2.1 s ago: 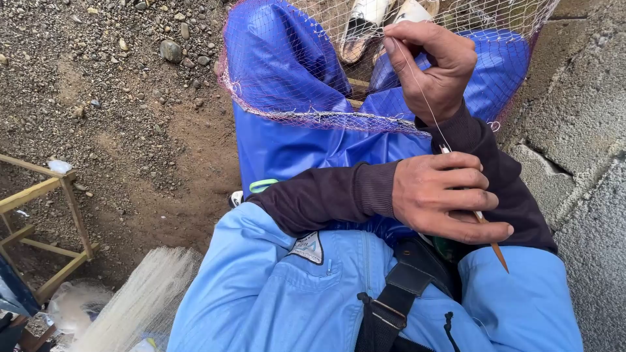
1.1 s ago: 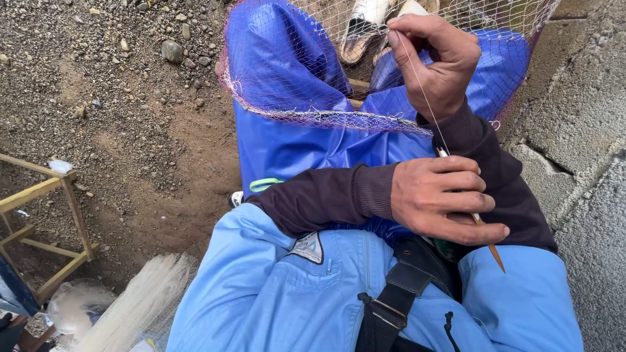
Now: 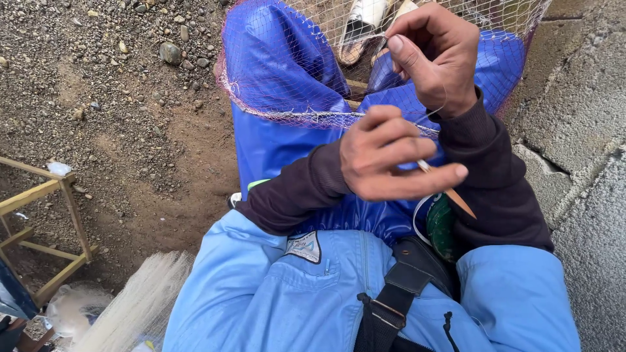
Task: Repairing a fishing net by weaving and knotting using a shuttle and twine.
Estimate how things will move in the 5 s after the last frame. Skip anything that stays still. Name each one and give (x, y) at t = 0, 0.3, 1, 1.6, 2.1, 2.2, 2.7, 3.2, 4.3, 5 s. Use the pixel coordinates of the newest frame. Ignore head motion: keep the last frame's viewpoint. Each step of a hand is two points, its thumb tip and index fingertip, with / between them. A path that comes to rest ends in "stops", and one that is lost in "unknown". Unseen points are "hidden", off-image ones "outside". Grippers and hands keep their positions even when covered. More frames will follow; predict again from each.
wooden netting shuttle with twine: (426, 168) (385, 135) (354, 117) (320, 102) (296, 65) (309, 41) (315, 16) (330, 24) (331, 22) (325, 14)
fishing net with purple edge: (374, 57) (373, 56) (374, 56) (377, 56) (376, 56) (378, 55) (385, 52) (386, 53) stops
left hand: (444, 163)/(464, 166) (403, 121)/(421, 124) (375, 101)/(387, 104) (342, 82)/(354, 88) (318, 52)/(330, 34) (328, 40)/(342, 15) (325, 17)/outside (352, 21)/(357, 0) (344, 23)/(356, 2) (336, 9)/outside
right hand: (389, 41)/(394, 36) (387, 57)/(387, 53) (392, 56)/(392, 41) (388, 51)/(388, 30) (397, 35)/outside (398, 34)/outside (395, 36)/outside (406, 32)/outside (415, 16)/(414, 23) (405, 25)/outside

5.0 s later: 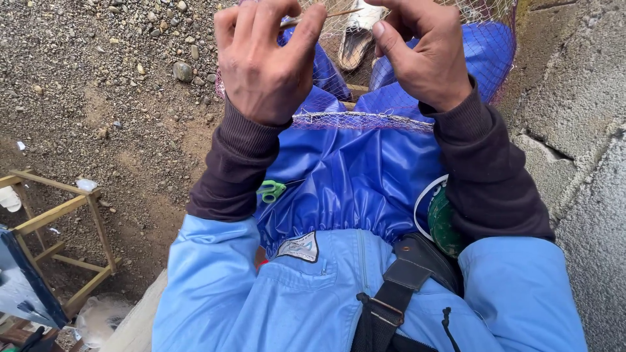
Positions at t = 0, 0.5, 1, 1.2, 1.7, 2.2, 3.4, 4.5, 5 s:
wooden netting shuttle with twine: (296, 22) (293, 10) (297, 13) (306, 11) (311, 5) (307, 2) (277, 22) (264, 57) (292, 45)
left hand: (307, 17)/outside (308, 18)/outside (313, 18)/outside (321, 11)/outside outside/(304, 16) outside (282, 13)/outside (274, 45)/(252, 61) unknown
right hand: (379, 26)/(369, 1) (373, 39)/(362, 5) (367, 30)/(362, 21) (368, 28)/(363, 20) (368, 25)/(363, 18) (370, 26)/(365, 19) outside outside (370, 26)/(370, 1)

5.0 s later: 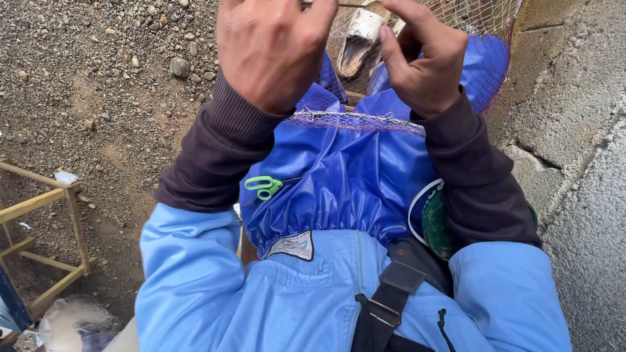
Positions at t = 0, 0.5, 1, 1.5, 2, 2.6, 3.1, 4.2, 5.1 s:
wooden netting shuttle with twine: (310, 35) (337, 26) (358, 41) (369, 68) (424, 173) (443, 186) (333, 77) (333, 81) (340, 95)
right hand: (381, 27)/(385, 1) (383, 25)/(381, 13) (381, 42)/(378, 35) (391, 46)/(388, 42) (381, 41)/(382, 12) (373, 34)/(376, 26) (382, 42)/(387, 35) (374, 58)/(372, 51) (372, 58)/(368, 56)

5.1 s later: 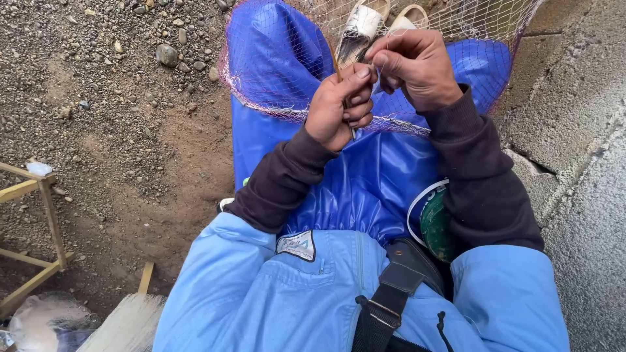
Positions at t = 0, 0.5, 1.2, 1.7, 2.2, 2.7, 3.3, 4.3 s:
wooden netting shuttle with twine: (343, 94) (327, 112) (332, 147) (321, 154) (311, 130) (336, 81) (371, 83) (340, 83)
left hand: (362, 71)/(371, 77) (346, 96)/(357, 105) (358, 134)/(360, 131) (341, 133)/(347, 132) (332, 117)/(340, 95) (351, 76)/(347, 59) (379, 98)/(374, 74) (368, 82)/(371, 73)
right hand: (377, 57)/(373, 55) (375, 57)/(371, 51) (389, 94)/(383, 89) (386, 93)/(385, 92) (394, 92)/(392, 91) (392, 87)/(387, 84) (386, 92)/(384, 84) (404, 71)/(399, 71)

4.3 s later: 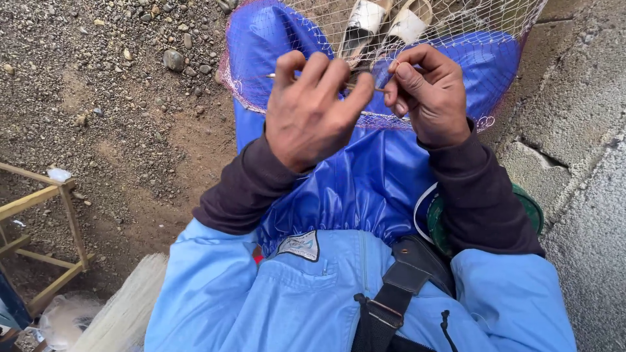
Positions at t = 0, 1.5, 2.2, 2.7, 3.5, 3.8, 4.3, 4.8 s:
wooden netting shuttle with twine: (333, 83) (341, 126) (302, 97) (334, 89) (373, 86) (384, 156) (321, 79) (375, 135)
left hand: (361, 80)/(364, 71) (358, 121)/(370, 99) (331, 92)/(331, 65) (351, 84)/(345, 56) (413, 103)/(417, 96) (419, 195)/(410, 176) (355, 80)/(362, 66) (405, 150)/(413, 149)
right hand: (400, 67)/(396, 67) (378, 87)/(372, 84) (388, 86)/(385, 85) (378, 88)/(374, 87) (383, 85)/(378, 82) (380, 86)/(382, 85) (397, 81)/(392, 80) (386, 87)/(386, 89)

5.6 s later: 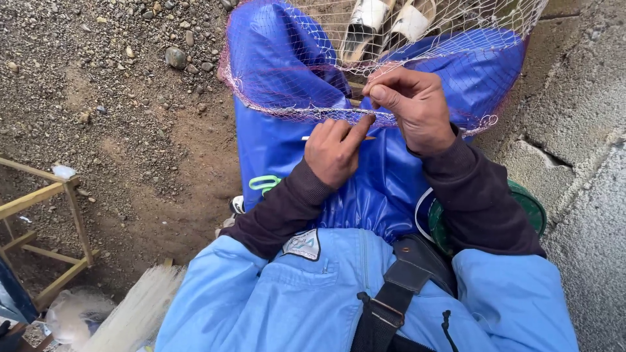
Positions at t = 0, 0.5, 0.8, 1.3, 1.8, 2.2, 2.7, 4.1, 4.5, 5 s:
wooden netting shuttle with twine: (338, 138) (335, 140) (333, 137) (318, 131) (319, 91) (338, 88) (373, 93) (337, 87) (362, 124) hidden
fishing net with purple edge: (370, 61) (369, 61) (369, 62) (375, 58) (376, 60) (383, 59) (376, 55) (380, 61) stops
left hand: (358, 132)/(371, 112) (357, 138)/(367, 121) (347, 135)/(361, 115) (328, 132)/(350, 101) (344, 85)/(339, 60) (369, 80)/(355, 72) (402, 98)/(417, 83) (375, 101)/(381, 85) (399, 149)/(403, 138) (307, 113)/(326, 111)
right hand: (374, 93)/(370, 89) (371, 96)/(370, 92) (384, 92)/(379, 91) (391, 81)/(391, 81) (391, 91)/(389, 89) (397, 96)/(390, 96) (392, 101)/(391, 98) (396, 93)/(391, 92) (390, 101)/(386, 97) (392, 96)/(386, 94)

